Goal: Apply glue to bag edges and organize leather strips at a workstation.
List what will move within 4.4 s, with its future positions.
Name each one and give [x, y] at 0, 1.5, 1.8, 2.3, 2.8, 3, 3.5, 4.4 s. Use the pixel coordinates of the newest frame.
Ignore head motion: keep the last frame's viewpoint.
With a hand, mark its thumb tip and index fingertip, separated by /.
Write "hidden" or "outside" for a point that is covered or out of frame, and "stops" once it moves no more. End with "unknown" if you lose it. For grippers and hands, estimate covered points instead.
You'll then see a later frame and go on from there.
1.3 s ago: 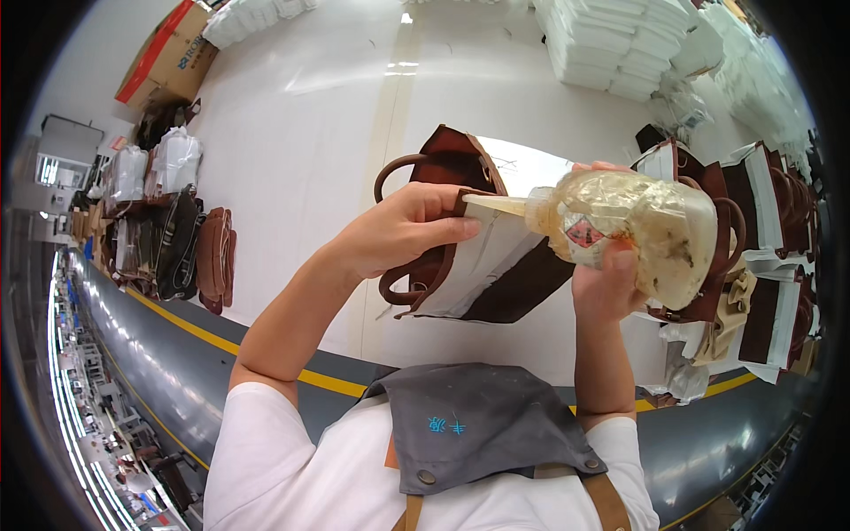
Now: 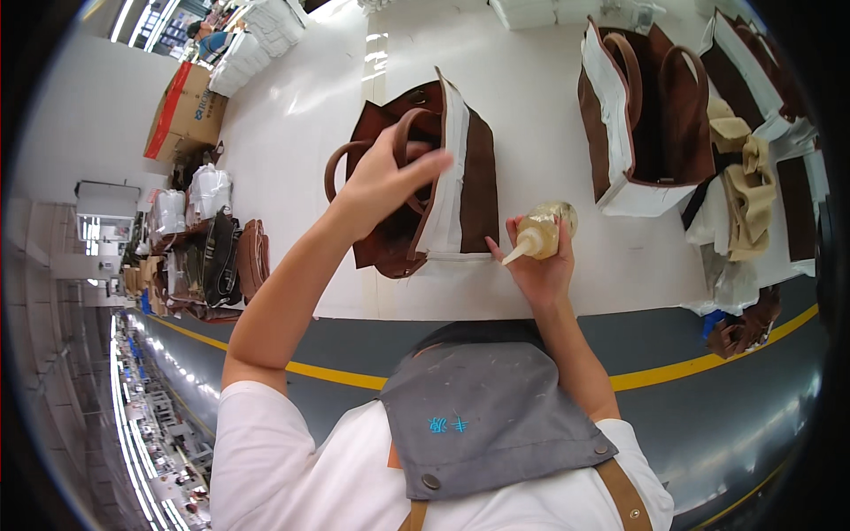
translucent glue squeeze bottle: [542, 231] [593, 258] [598, 271] [588, 276] [591, 268] [597, 271] [591, 270] [589, 130]
brown and white tote bag: [425, 179] [446, 167] [448, 170] [449, 168] [450, 168] [449, 167] [447, 169] [449, 217]
left hand: [442, 154]/[419, 139] [469, 217]/[460, 238] [468, 215]/[461, 237] [458, 211]/[456, 232] [456, 213]/[454, 230] [452, 211]/[451, 232] [444, 207]/[437, 232] [361, 175]/[387, 171]
right hand: [566, 222]/[537, 210] [593, 283]/[601, 211] [601, 302]/[622, 220] [560, 305]/[619, 231] [563, 291]/[591, 230] [580, 291]/[599, 230] [578, 295]/[593, 231] [623, 136]/[592, 83]

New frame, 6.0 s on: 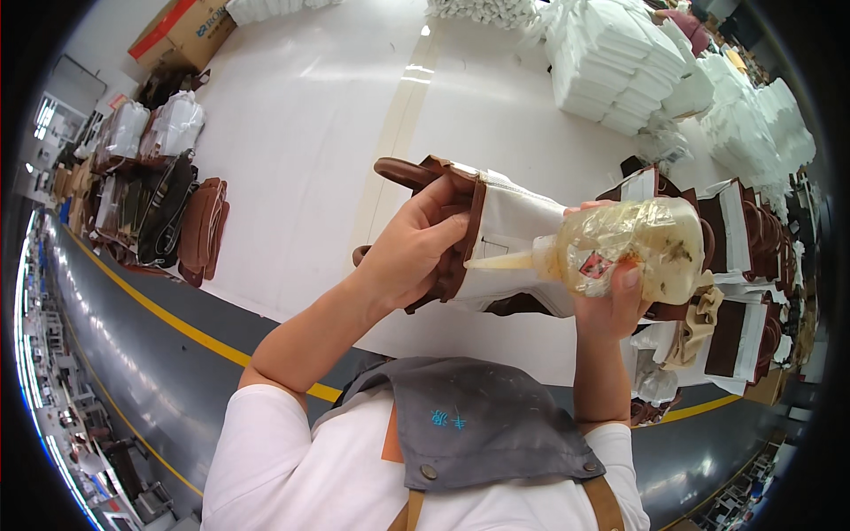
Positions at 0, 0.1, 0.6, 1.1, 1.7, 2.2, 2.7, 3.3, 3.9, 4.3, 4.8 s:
translucent glue squeeze bottle: [622, 251] [617, 258] [588, 284] [604, 213] [624, 210] [633, 232] [620, 236] [620, 230] [777, 319] [736, 322] [761, 298]
brown and white tote bag: [494, 242] [493, 238] [505, 223] [507, 210] [502, 205] [506, 203] [508, 201] [508, 197] [518, 215] [539, 224] [514, 244]
left hand: [471, 215]/[485, 185] [474, 209]/[486, 180] [471, 192]/[479, 162] [465, 163]/[474, 156] [457, 226]/[447, 238] [465, 221]/[462, 231] [472, 219]/[473, 226] [479, 218]/[478, 224] [461, 241]/[475, 226] [447, 167]/[445, 165] [439, 157]/[438, 145]
right hand: [631, 274]/[632, 198] [621, 281]/[622, 205] [566, 311]/[615, 226] [642, 224]/[603, 176] [643, 220]/[627, 176] [641, 249]/[639, 192] [615, 261]/[664, 202] [620, 249]/[652, 186] [782, 328]/[788, 285] [752, 335]/[745, 302] [781, 301]/[768, 265]

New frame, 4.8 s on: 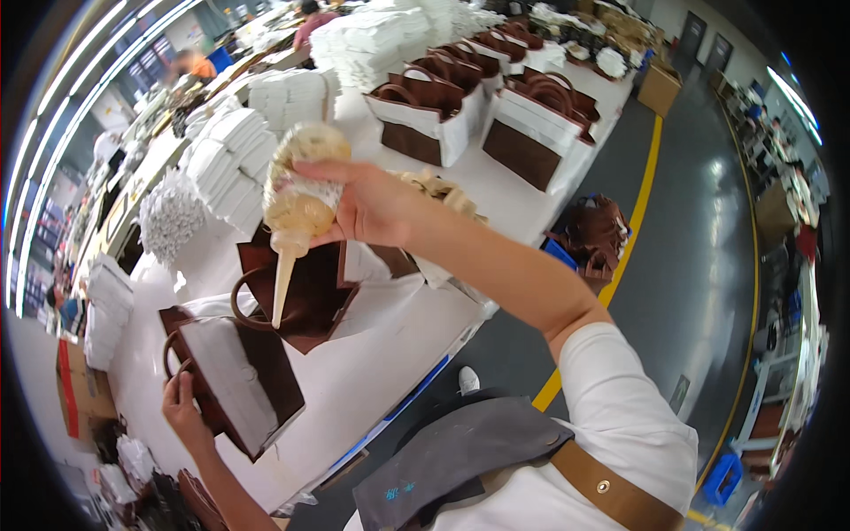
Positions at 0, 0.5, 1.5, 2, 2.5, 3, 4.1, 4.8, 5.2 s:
translucent glue squeeze bottle: [304, 189] [729, 143] [652, 67] [605, 62] [613, 69] [590, 58] [739, 270] [724, 491] outside
brown and white tote bag: [234, 372] [462, 244] [534, 137] [520, 135] [609, 78] [609, 78] hidden hidden hidden
brown and white tote bag: [312, 285] [646, 205] [605, 96] [581, 101] [586, 101] [570, 98] hidden hidden hidden
left hand: [184, 375]/[185, 368] [219, 180]/[254, 169] [475, 144]/[460, 140] [486, 142]/[460, 144] [552, 73]/[554, 59] [552, 74]/[557, 69] [583, 86]/[594, 80] [705, 322]/[705, 319] [741, 473]/[741, 475]
right hand: [302, 163]/[284, 171] [756, 133]/[735, 108] [658, 66]/[644, 61] [610, 59]/[597, 58] [619, 63]/[605, 62] [598, 49]/[583, 50] [747, 277]/[738, 264] [722, 506]/[725, 489] outside

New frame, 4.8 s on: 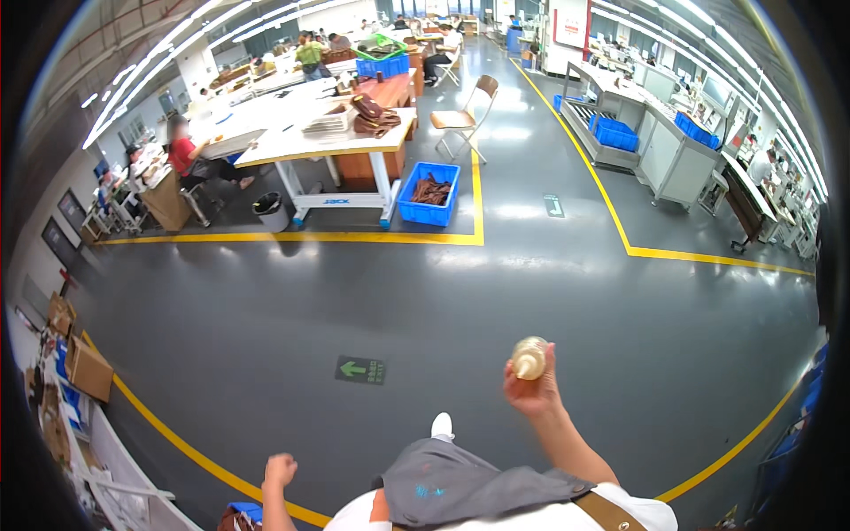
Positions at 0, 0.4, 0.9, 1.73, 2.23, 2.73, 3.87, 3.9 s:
translucent glue squeeze bottle: [530, 358] [606, 296] [592, 140] [559, 73] [525, 55] [478, 38] [379, 36] [375, 36]
left hand: [296, 464]/[291, 459] [463, 238]/[465, 231] [432, 291]/[427, 295] [502, 137]/[500, 138] [483, 94]/[483, 94] [457, 87]/[455, 88] [378, 78]/[376, 79] [375, 79]/[374, 80]
right hand: [558, 342]/[524, 352] [621, 313]/[606, 313] [608, 158]/[599, 161] [570, 82]/[566, 85] [534, 62]/[531, 65] [484, 45]/[480, 48] [380, 46]/[376, 50] [375, 47]/[372, 51]

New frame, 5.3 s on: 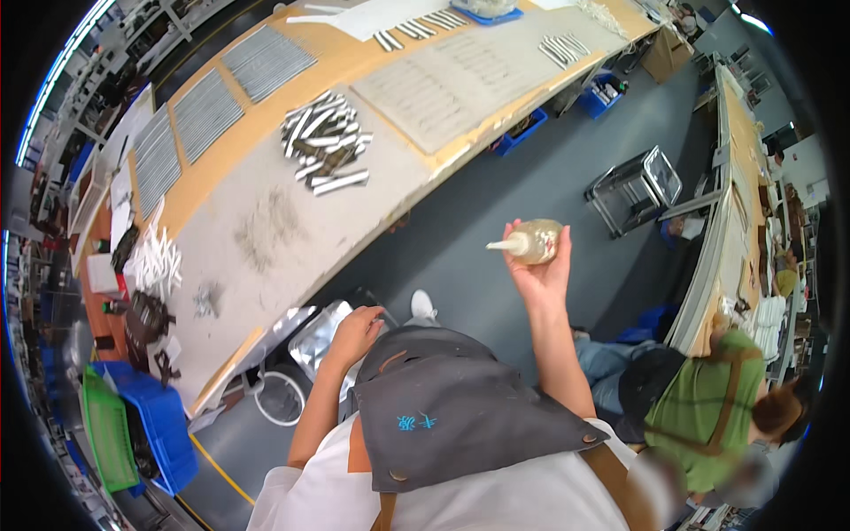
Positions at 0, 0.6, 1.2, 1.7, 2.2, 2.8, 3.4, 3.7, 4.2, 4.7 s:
translucent glue squeeze bottle: [535, 242] [447, 96] [243, 185] [206, 219] [206, 206] stops
dark strip with white center band: hidden [300, 132] [300, 132] [300, 132] [297, 130] [389, 72] [404, 70] [406, 79] [401, 70] [397, 73]
left hand: [380, 322]/[381, 310] [414, 175]/[410, 162] [265, 190]/[247, 200] [221, 232]/[200, 246] [290, 165]/[276, 170] [381, 97]/[381, 94] [393, 90]/[383, 91] unknown
right hand: [570, 224]/[538, 219] [460, 95]/[441, 106] [366, 145]/[358, 174] [430, 129]/[422, 141] [433, 79]/[431, 93] [404, 77]/[397, 78] [427, 70]/[424, 75] [427, 72]/[426, 78] [425, 72]/[426, 75] [417, 69]/[419, 73]

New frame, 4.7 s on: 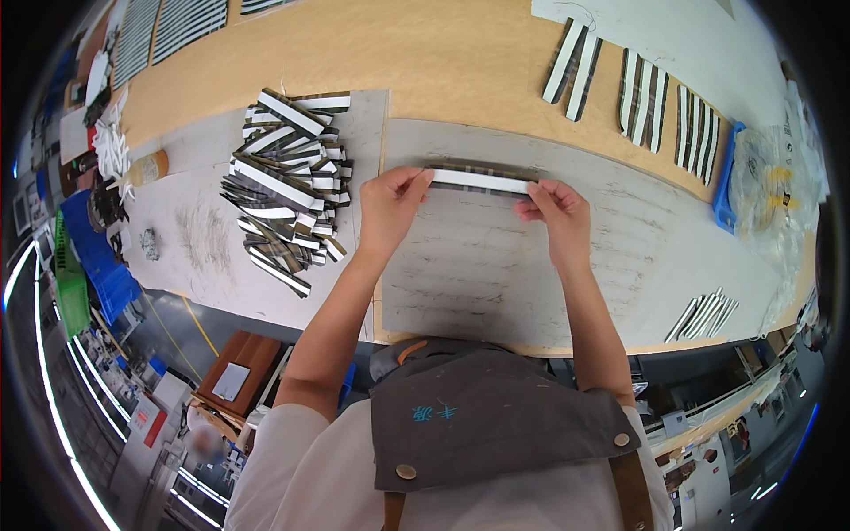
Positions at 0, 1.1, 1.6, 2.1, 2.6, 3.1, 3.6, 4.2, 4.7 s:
dark strip with white center band: [482, 182] [485, 145] stops
dark strip with white center band: hidden hidden hidden [304, 231] [389, 237] [467, 198] [484, 166] stops
dark strip with white center band: hidden hidden hidden hidden hidden [392, 239] [392, 239] [482, 199] [483, 189]
left hand: [431, 176]/[432, 186] [352, 205]/[349, 186] [276, 204]/[261, 191] [285, 217]/[288, 213] [356, 256]/[356, 235] [424, 198]/[421, 195] [420, 181]/[404, 183] [445, 205]/[430, 209] [361, 244]/[369, 231]
right hand: [534, 185]/[530, 187] [526, 172]/[522, 158] [457, 232]/[451, 223] [373, 265]/[367, 256] [436, 235]/[435, 228] [515, 197]/[513, 198] [534, 174]/[548, 175] [516, 205]/[517, 219] [529, 204]/[549, 212]

